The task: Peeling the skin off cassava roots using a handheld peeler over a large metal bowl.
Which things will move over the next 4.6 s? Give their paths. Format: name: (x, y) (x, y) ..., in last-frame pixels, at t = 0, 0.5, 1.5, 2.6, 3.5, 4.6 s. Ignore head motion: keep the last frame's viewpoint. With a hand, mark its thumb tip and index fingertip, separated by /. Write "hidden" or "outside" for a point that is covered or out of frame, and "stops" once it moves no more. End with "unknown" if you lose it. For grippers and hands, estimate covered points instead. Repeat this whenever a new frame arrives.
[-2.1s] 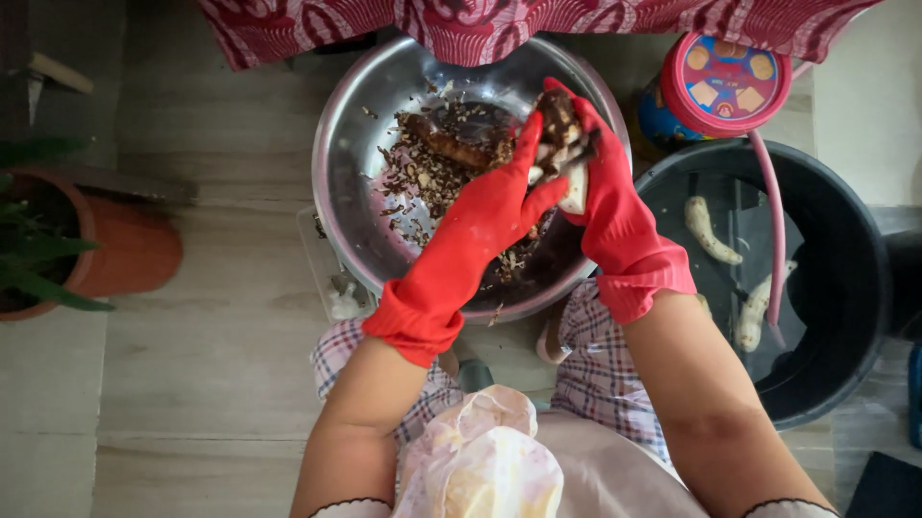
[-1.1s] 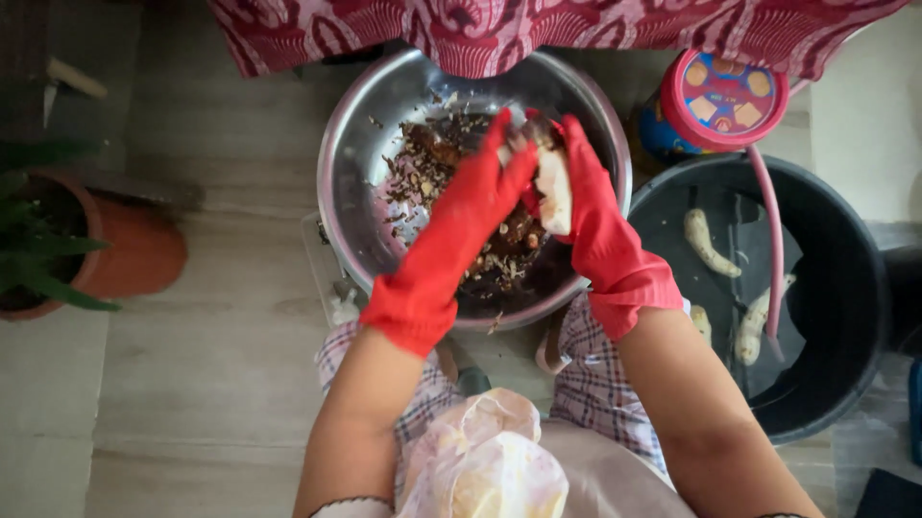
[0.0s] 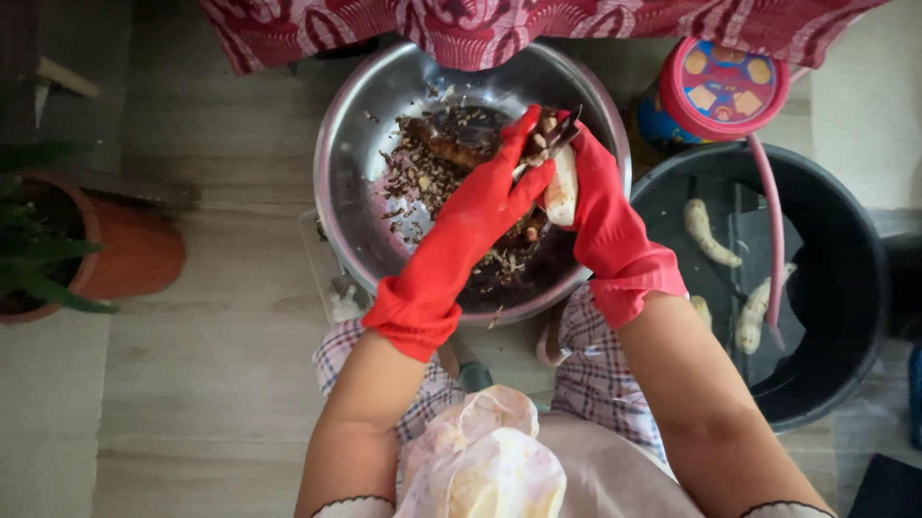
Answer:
handheld metal peeler: (547, 145) (544, 147) (540, 138) (540, 173) (540, 141) (549, 163)
left hand: (548, 175)/(535, 115) (551, 173)/(535, 111) (544, 165)/(526, 101) (538, 199)/(521, 128) (547, 162)/(531, 111) (549, 186)/(532, 113)
right hand: (559, 124)/(538, 124) (565, 114)/(546, 130) (582, 123)/(552, 114) (558, 113)/(535, 108) (559, 122)/(539, 133) (558, 114)/(538, 115)

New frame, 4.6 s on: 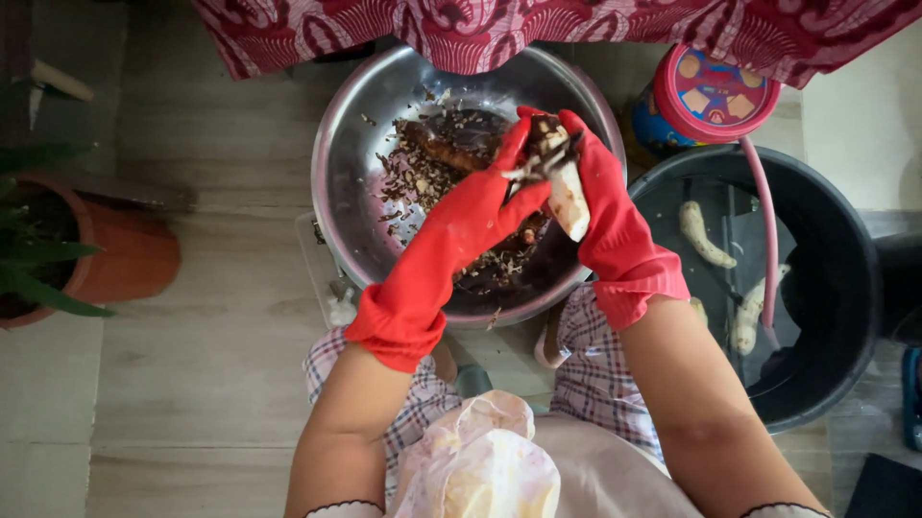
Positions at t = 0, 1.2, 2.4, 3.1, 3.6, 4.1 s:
partly peeled cassava root: (560, 178) (546, 195) (545, 198) (551, 202) stops
handheld metal peeler: (545, 163) (526, 126) (543, 172) (542, 181) (546, 156) (521, 140)
left hand: (545, 185)/(527, 113) (543, 162)/(528, 119) (533, 206)/(512, 132) (536, 212)/(519, 132) (546, 193)/(530, 133) (527, 165)/(517, 138)
right hand: (554, 114)/(534, 115) (555, 126)/(536, 139) (553, 132)/(530, 153) (547, 124)/(529, 146) (561, 135)/(537, 145) (553, 117)/(535, 141)

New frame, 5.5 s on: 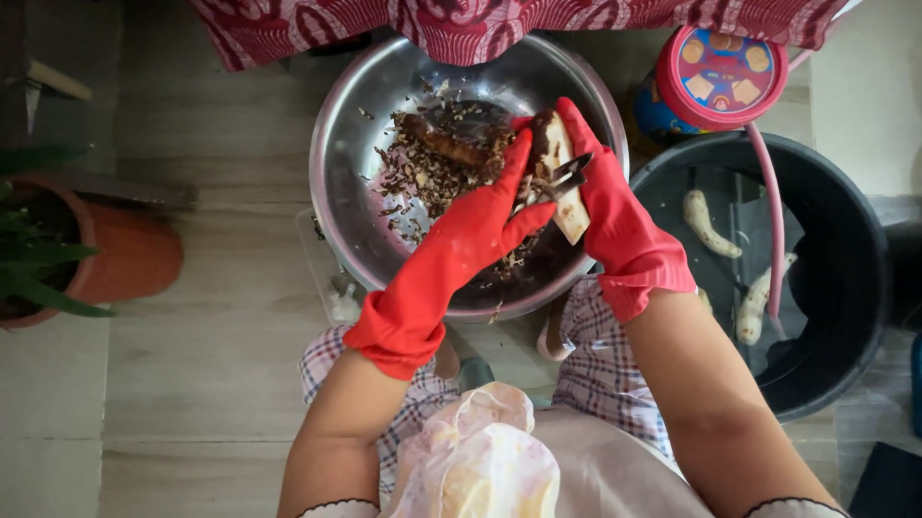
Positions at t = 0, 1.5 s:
partly peeled cassava root: (560, 176) (575, 156)
handheld metal peeler: (555, 181) (570, 209)
left hand: (543, 217)/(524, 140) (554, 241)/(540, 158)
right hand: (562, 136)/(545, 112) (595, 92)/(546, 97)

